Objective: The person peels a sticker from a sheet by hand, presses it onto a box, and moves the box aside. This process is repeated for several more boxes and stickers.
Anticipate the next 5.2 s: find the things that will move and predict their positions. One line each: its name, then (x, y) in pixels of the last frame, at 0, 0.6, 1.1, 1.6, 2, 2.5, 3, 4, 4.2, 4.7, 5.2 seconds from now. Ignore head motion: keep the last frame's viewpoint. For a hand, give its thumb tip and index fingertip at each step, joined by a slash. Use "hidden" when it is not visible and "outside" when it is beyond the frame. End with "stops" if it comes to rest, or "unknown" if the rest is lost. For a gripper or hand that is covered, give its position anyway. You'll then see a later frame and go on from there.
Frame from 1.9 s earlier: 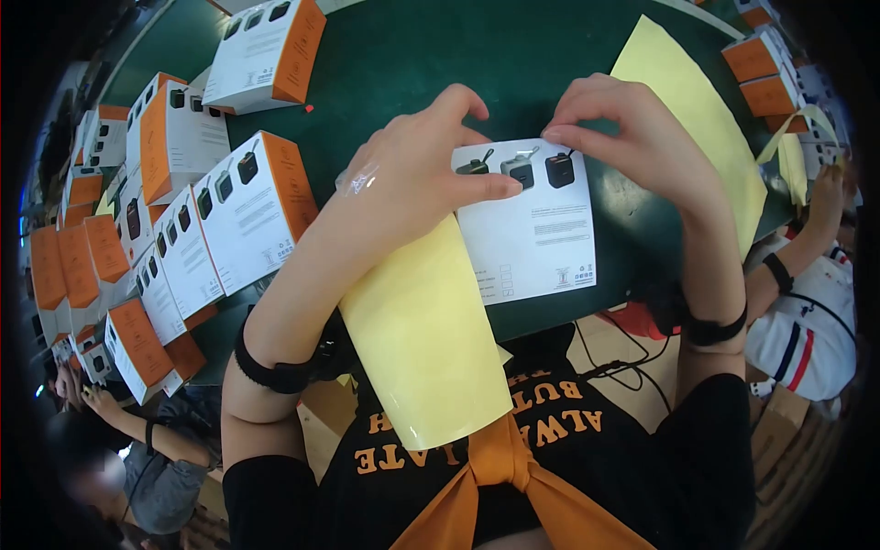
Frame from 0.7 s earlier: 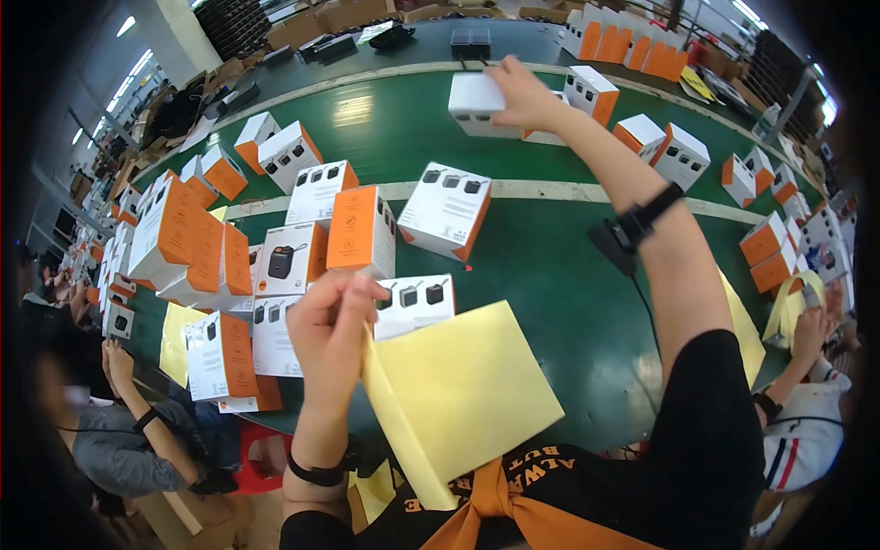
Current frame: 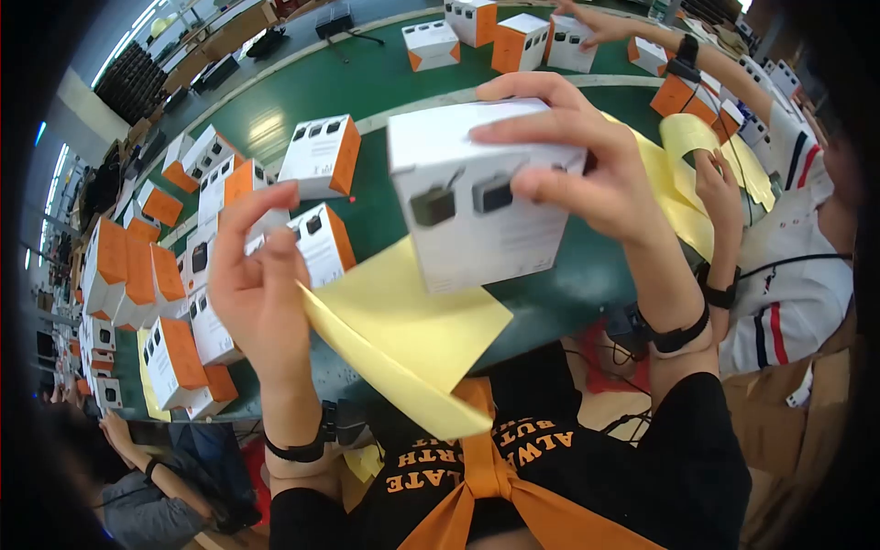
yellow sticker sheet: (406, 337) (270, 460) (330, 325) (404, 376) (381, 381) (407, 338) (444, 301) (437, 291) (433, 281) (434, 285) (338, 299)
white and orange speaker box: (484, 192) (457, 220) (388, 235) (388, 235) (388, 235) (388, 235) (432, 201) (424, 193) (419, 189) (428, 196) (430, 150)
clear round sticker: hidden hidden hidden hidden hidden (422, 353) (436, 169) (427, 183) hidden hidden hidden
left hand: (279, 223)/(280, 192) (84, 414)/(102, 412) (210, 288)/(238, 253) (356, 342)/(359, 333) (342, 319)/(359, 337) (383, 255)/(395, 263) (424, 208)/(408, 198) (418, 208)/(410, 199) (418, 206)/(408, 197) (420, 201)/(407, 195) (291, 219)/(293, 184)
right hand: (509, 190)/(485, 135) (445, 181)/(430, 174) (420, 296)/(412, 253) (425, 337)/(408, 320) (415, 347)/(385, 340) (442, 330)/(433, 331) (441, 159)/(439, 152) (433, 173)/(437, 169) (425, 176)/(430, 167) (451, 186)/(454, 182) (478, 202)/(431, 137)

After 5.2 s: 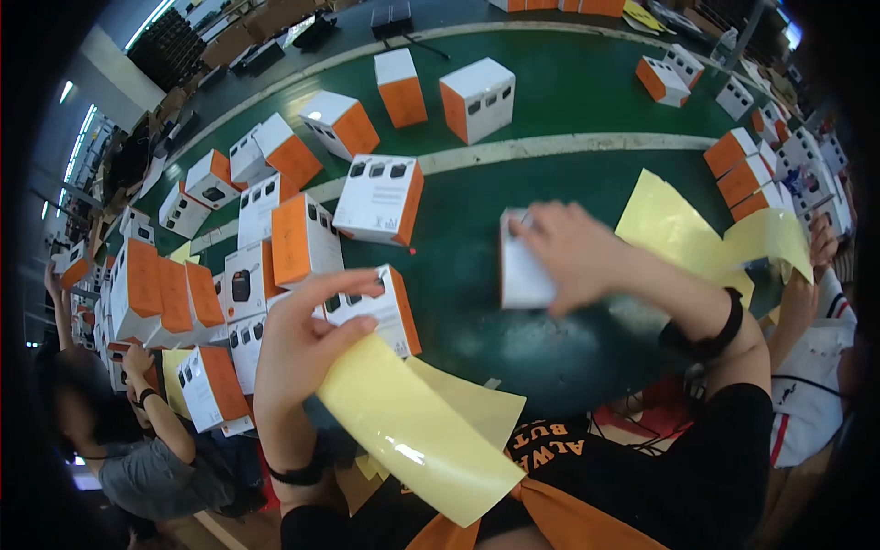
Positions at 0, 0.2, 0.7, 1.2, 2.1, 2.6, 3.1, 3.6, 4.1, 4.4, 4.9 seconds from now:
yellow sticker sheet: (419, 426) (402, 424) (379, 365) (401, 332) (419, 323) (399, 348) (407, 330) (430, 344) (429, 351) (414, 358) (353, 381)
white and orange speaker box: (533, 258) (573, 120) (645, 90) stops
white and orange speaker box: (477, 100) (477, 100) (502, 154) (491, 199) (468, 285) stops
left hand: (367, 324)/(370, 277) (339, 329)/(342, 292) (289, 276)/(296, 268) (297, 273)/(289, 263) (395, 329)/(367, 294) (363, 348)/(341, 318) (379, 326)/(368, 312) (397, 318)/(385, 309) (408, 325)/(404, 311) (420, 300)/(410, 303) (363, 333)/(358, 335)
right hand: (559, 294)/(524, 210) (584, 147)/(568, 89) (508, 161)/(480, 106) (457, 276)/(459, 255) (482, 279)/(452, 227) (458, 308)/(451, 292) (433, 309)/(420, 291) (441, 310)/(439, 288) (450, 309)/(445, 289) (449, 254)/(446, 248) (387, 110)/(404, 73)

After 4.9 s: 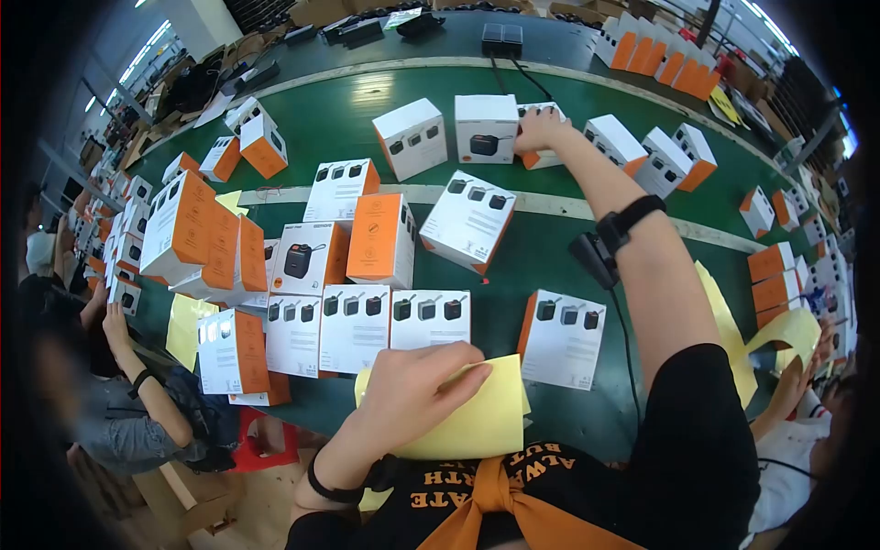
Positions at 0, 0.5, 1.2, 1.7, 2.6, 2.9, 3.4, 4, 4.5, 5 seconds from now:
yellow sticker sheet: (461, 410) (447, 405) (442, 393) (406, 382) (569, 467) (568, 497) (568, 454) (499, 396) (513, 392) (514, 382)
white and orange speaker box: (485, 128) (501, 83) (479, 236) (463, 217) (395, 233) stops
white and orange speaker box: (467, 220) (467, 220) (467, 220) (463, 253) (443, 242) stops
clear round sticker: hidden hidden hidden hidden hidden hidden hidden hidden (569, 308) (553, 298)
left hand: (485, 367)/(476, 367) (464, 370)/(458, 364) (454, 316)/(440, 307) (415, 305)/(400, 267) (568, 450)/(566, 433) (556, 479)/(566, 467) (552, 428)/(548, 421) (537, 325)/(546, 289) (523, 341)/(546, 312) (522, 340)/(549, 321)
right hand: (508, 136)/(531, 106) (517, 99)/(510, 43) (448, 179)/(456, 167) (480, 170)/(476, 187) (629, 457)/(620, 432) (598, 476)/(598, 468) (582, 427)/(591, 414) (629, 343)/(632, 330) (573, 297)/(573, 294) (561, 294)/(560, 291)

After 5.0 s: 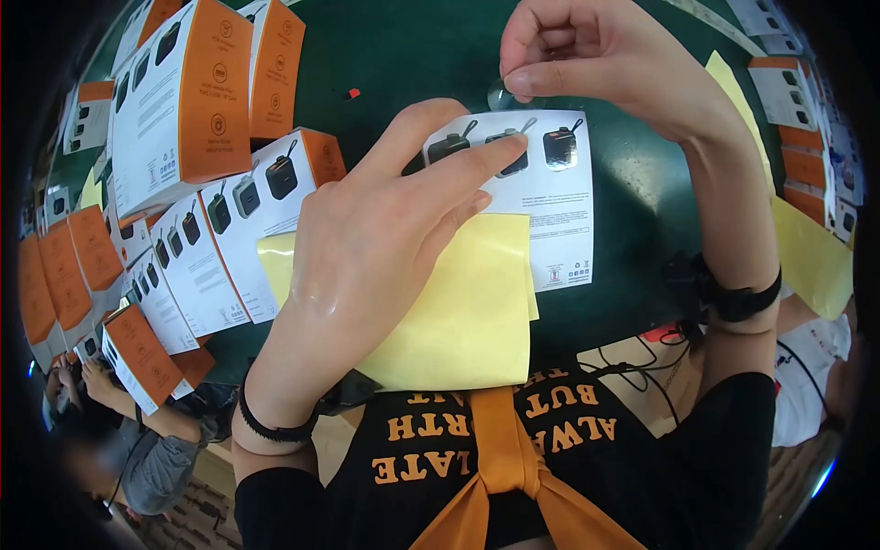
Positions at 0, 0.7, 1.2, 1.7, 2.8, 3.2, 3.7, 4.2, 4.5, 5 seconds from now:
yellow sticker sheet: (454, 302) (452, 305) (381, 483) (293, 459) (455, 549) outside outside outside outside (535, 506)
white and orange speaker box: (520, 197) (517, 197) (514, 235) (759, 6) stops
left hand: (453, 202)/(504, 151) (458, 203)/(505, 153) (316, 357)/(311, 316) (199, 344)/(185, 305) (385, 523)/(364, 518) outside (397, 545)/outside outside outside/(440, 549) (421, 492)/(459, 472)
right hand: (522, 85)/(517, 79) (537, 71)/(509, 30) (513, 279)/(469, 130) unknown

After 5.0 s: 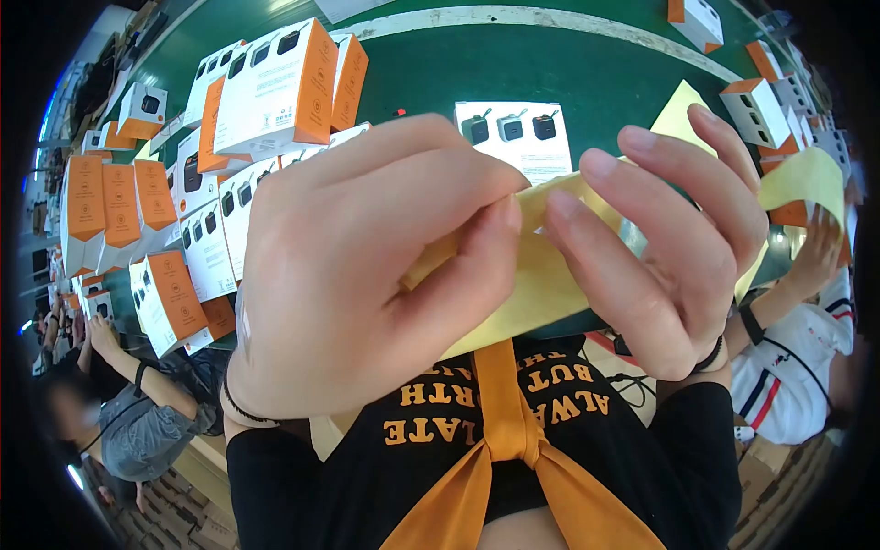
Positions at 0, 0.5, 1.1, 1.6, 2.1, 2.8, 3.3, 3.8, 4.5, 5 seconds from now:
yellow sticker sheet: (529, 275) (478, 235) (481, 234) (480, 234) (454, 254) (261, 291) (255, 284) (475, 297) (484, 343) (527, 344)
white and orange speaker box: (275, 91) (275, 91) (275, 91) (275, 91) (275, 91) (275, 91) (260, 95) (495, 155) stops
white and orange speaker box: (513, 143) (518, 145) (517, 159) (519, 159) (511, 172) outside outside outside outside hidden
clear round sticker: (540, 231) (551, 100) (503, 109) (508, 113) hidden hidden hidden hidden hidden hidden
left hand: (457, 217)/(480, 192) (488, 139)/(474, 111) (492, 147)/(476, 119) (494, 145)/(478, 119) (457, 164)/(447, 93) (216, 232)/(210, 209) (204, 223)/(202, 221) (416, 295)/(389, 234) (402, 353)/(398, 344) (434, 332)/(431, 299)
right hand: (573, 210)/(567, 198) (566, 86)/(534, 43) (518, 104)/(488, 77) (519, 101)/(508, 74) (507, 141)/(507, 112) outside (287, 133)/(252, 48) (592, 195)/(562, 141) (558, 335)/(546, 307) (562, 320)/(568, 298)

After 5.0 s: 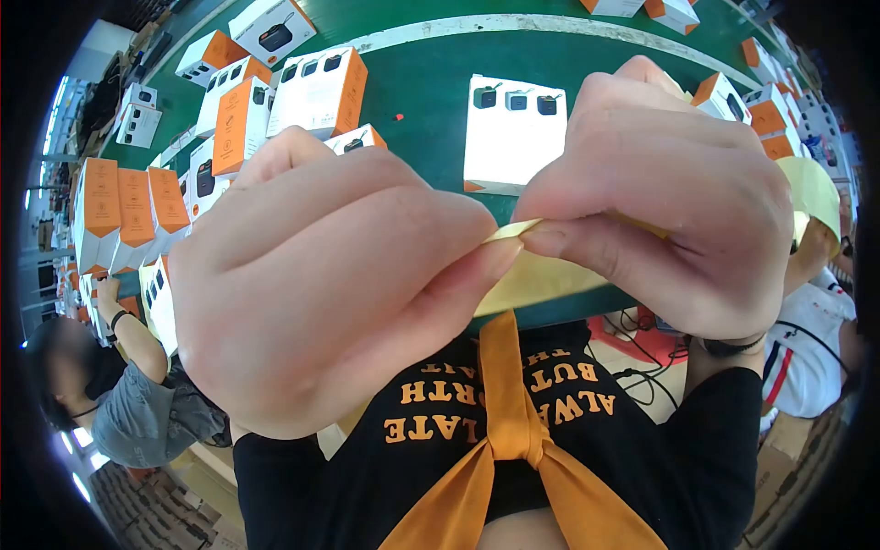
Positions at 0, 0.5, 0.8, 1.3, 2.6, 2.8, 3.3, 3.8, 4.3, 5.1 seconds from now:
yellow sticker sheet: (529, 268) (490, 257) (504, 250) (487, 212) (418, 190) (399, 232) (351, 247) (439, 242) (494, 218) (493, 149)
white and orange speaker box: (514, 135) (514, 135) (514, 135) (514, 121) (497, 111) (515, 0) outside outside outside hidden
white and orange speaker box: hidden hidden hidden hidden outside outside outside (512, 105) stops
clear round sticker: hidden (487, 195) (520, 222) (526, 81) hidden hidden hidden hidden hidden hidden
left hand: (446, 265)/(442, 225) (415, 206)/(417, 191) (456, 164)/(439, 165) (493, 113)/(482, 91) (402, 116)/(389, 51) (365, 163)/(356, 94) (311, 183)/(306, 131) (380, 155)/(377, 111) (475, 184)/(466, 166) (489, 128)/(466, 124)
right hand: (559, 252)/(560, 224) (524, 216)/(499, 171) (572, 197)/(565, 172) (533, 71)/(536, 67) (525, 156)/(488, 76) (522, 34)/outside outside (428, 59)/(461, 82) (561, 173)/(563, 142) (523, 137)/(511, 91)

